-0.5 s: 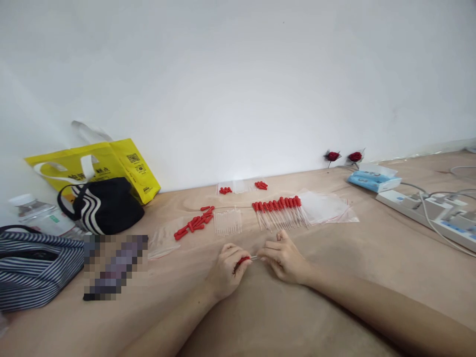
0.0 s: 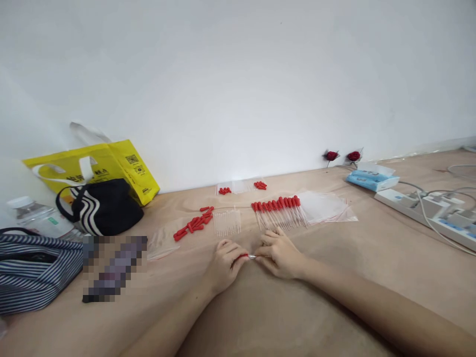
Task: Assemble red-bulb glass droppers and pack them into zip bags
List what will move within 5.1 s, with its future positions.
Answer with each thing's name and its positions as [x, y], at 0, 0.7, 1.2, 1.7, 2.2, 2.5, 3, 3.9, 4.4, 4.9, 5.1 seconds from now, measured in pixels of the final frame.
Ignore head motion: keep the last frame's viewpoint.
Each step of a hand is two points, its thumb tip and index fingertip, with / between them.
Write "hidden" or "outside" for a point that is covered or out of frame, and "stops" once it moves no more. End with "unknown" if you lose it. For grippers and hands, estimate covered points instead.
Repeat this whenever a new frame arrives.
red rubber bulb: [243, 256] [268, 208] hidden hidden hidden hidden hidden hidden hidden hidden hidden
red rubber bulb: hidden hidden hidden [186, 231] [236, 245] [244, 254] [243, 248] [242, 257] [242, 261] [244, 255] [251, 218]
glass dropper tube: hidden hidden hidden hidden [251, 214] [267, 237] [262, 245] [258, 258] [256, 258] [256, 255] [263, 229]
left hand: [249, 257]/[250, 260] [191, 237]/[188, 233] [189, 231]/[186, 227] [189, 229]/[187, 225] [233, 249]/[231, 246] [241, 258]/[244, 250] [246, 249]/[250, 250] [248, 256]/[251, 262] [249, 259]/[251, 265] [247, 257]/[250, 257] [224, 242]/[221, 228]
right hand: [258, 259]/[256, 260] [268, 215]/[268, 215] [246, 216]/[250, 220] [239, 219]/[243, 222] [253, 217]/[254, 218] [276, 241]/[267, 236] [271, 249]/[264, 248] [267, 259]/[260, 262] [262, 256]/[259, 261] [258, 258]/[257, 258] [265, 230]/[265, 235]

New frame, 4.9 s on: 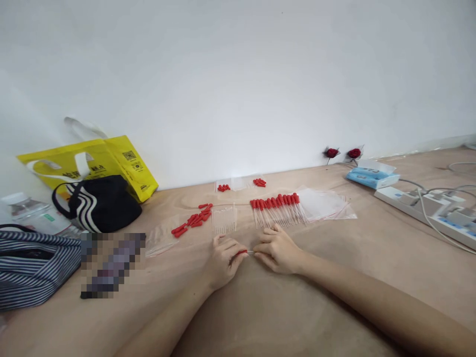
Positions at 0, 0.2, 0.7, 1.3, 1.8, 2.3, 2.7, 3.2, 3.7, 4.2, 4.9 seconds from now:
red rubber bulb: [242, 252] [249, 215] [269, 205] hidden hidden hidden hidden hidden hidden hidden hidden
glass dropper tube: [254, 252] [261, 226] hidden hidden hidden hidden hidden hidden hidden hidden hidden
red rubber bulb: hidden hidden hidden [179, 231] [198, 228] [244, 245] [240, 245] [237, 250] [242, 258] [257, 211] [264, 208]
glass dropper tube: hidden hidden hidden hidden [235, 212] [264, 236] [255, 242] [252, 249] [256, 256] [268, 222] hidden
left hand: [245, 255]/[248, 255] [222, 239]/[219, 225] [187, 234]/[187, 230] [183, 232]/[183, 231] [200, 230]/[201, 229] [243, 246]/[249, 247] [244, 246]/[248, 247] [244, 248]/[246, 253] [249, 257]/[250, 262] [221, 236]/[218, 226] [190, 230]/[184, 227]
right hand: [256, 255]/[255, 255] [264, 227]/[263, 233] [270, 211]/[271, 210] [237, 216]/[242, 218] [238, 221]/[239, 221] [275, 238]/[265, 235] [266, 248]/[255, 245] [263, 256]/[253, 255] [261, 254]/[256, 259] [270, 224]/[268, 224] [265, 213]/[264, 215]

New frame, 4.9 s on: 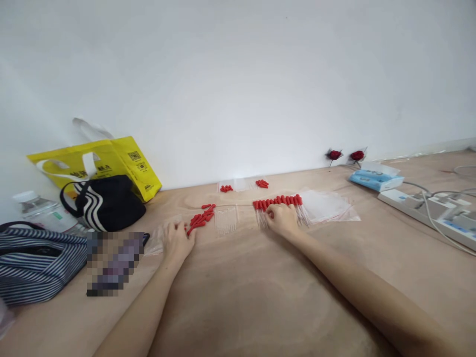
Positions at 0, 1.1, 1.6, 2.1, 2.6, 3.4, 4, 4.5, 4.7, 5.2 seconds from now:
red rubber bulb: [188, 231] [237, 247] [242, 245] [243, 245] [244, 255] [254, 221] [295, 205] hidden hidden hidden
glass dropper tube: hidden [265, 240] [264, 244] [258, 245] [258, 254] [268, 228] hidden hidden hidden hidden
red rubber bulb: hidden hidden hidden hidden hidden hidden hidden [199, 226] [202, 227] [241, 245]
left hand: [193, 229]/[188, 226] [239, 249]/[243, 244] [244, 247]/[247, 248] [246, 246]/[250, 248] [251, 254]/[251, 260] [228, 240]/[225, 229] [188, 234]/[187, 233] [200, 229]/[199, 227] [199, 230]/[199, 230] [236, 250]/[246, 244]
right hand: [268, 213]/[267, 216] [277, 237]/[278, 239] [271, 242]/[274, 244] [265, 248]/[264, 254] [266, 253]/[265, 259] [272, 228]/[271, 233] [291, 207]/[293, 209] [238, 217]/[243, 221] [235, 218]/[240, 223] [253, 222]/[255, 225]

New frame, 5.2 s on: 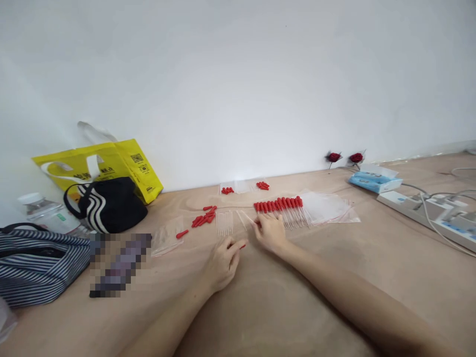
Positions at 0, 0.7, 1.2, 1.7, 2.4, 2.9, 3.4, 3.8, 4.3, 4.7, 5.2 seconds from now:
red rubber bulb: [242, 246] [252, 260] [247, 249] [246, 246] [248, 255] [246, 256] [250, 225] [251, 206] stops
glass dropper tube: [250, 219] [269, 247] [263, 245] [260, 248] [261, 253] [259, 254] [264, 231] [262, 228] [259, 223] stops
bunch of glass dropper tubes: [225, 223] [225, 223] [225, 223] [225, 223] [225, 223] [225, 223] [225, 223] [228, 219] [236, 217] [242, 218] [239, 222]
left hand: [238, 251]/[248, 245] [246, 259]/[257, 260] [249, 252]/[250, 251] [250, 247]/[253, 251] [253, 255]/[254, 261] [251, 255]/[252, 262] [230, 232]/[229, 227] [233, 219]/[226, 213] [244, 220]/[237, 214] [245, 219]/[236, 212] [216, 211]/[215, 207]
right hand: [255, 223]/[256, 227] [281, 249]/[275, 250] [275, 248]/[270, 249] [269, 253]/[266, 253] [271, 253]/[265, 255] [264, 252]/[262, 257] [266, 232]/[266, 236] [255, 214]/[253, 210] [255, 220]/[254, 220] [272, 228]/[272, 230] [270, 230]/[270, 231]

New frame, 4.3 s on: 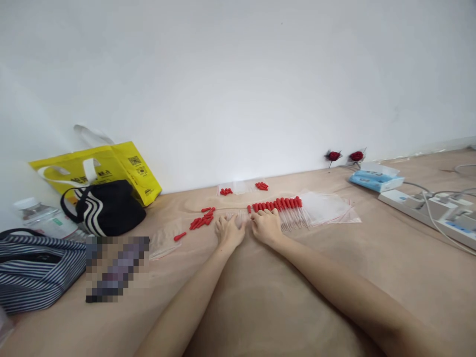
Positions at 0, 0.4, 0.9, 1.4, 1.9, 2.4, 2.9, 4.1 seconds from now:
red rubber bulb: [179, 237] [179, 237] [179, 237] [179, 237] [181, 232] [195, 227] [230, 247] [240, 251]
bunch of red rubber bulbs: [202, 219] [202, 219] [208, 215] [212, 224] [208, 230] stops
left hand: [243, 222]/[236, 215] [244, 220]/[234, 214] [215, 213]/[213, 209] [218, 223]/[220, 218] [184, 229]/[185, 229] [198, 229]/[200, 227] [232, 248]/[237, 247] [247, 250]/[251, 250]
right hand: [253, 221]/[253, 221] [271, 230]/[271, 232] [269, 232]/[269, 233] [269, 233]/[268, 234] [267, 233]/[267, 234] [254, 220]/[256, 223] [254, 218]/[254, 219] [265, 258]/[256, 256]

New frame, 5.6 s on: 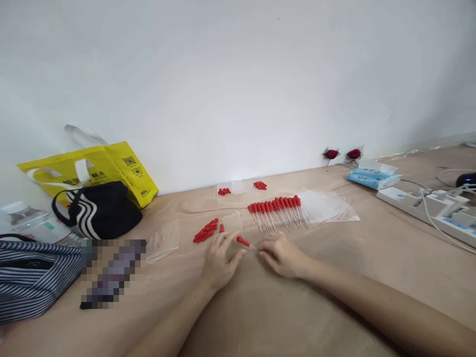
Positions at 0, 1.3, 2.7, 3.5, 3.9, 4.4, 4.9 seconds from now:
red rubber bulb: [242, 241] [245, 212] [245, 212] [245, 212] [245, 212] hidden hidden
glass dropper tube: [256, 249] hidden [251, 226] [251, 226] [251, 226] hidden hidden
red rubber bulb: [222, 228] [241, 247] [244, 255] [247, 265] [250, 263] [245, 211] [248, 210]
glass dropper tube: hidden hidden [257, 257] [259, 263] [259, 263] [253, 223] hidden
left hand: [239, 248]/[239, 237] [237, 249]/[237, 251] [250, 255]/[252, 257] [253, 263]/[254, 271] [253, 264]/[254, 271] [214, 234]/[211, 228] [204, 239]/[204, 233]
right hand: [262, 251]/[256, 252] [244, 218]/[246, 219] [267, 263]/[260, 262] [265, 261]/[263, 266] [263, 262]/[259, 267] [253, 221]/[252, 224] [251, 217]/[251, 216]

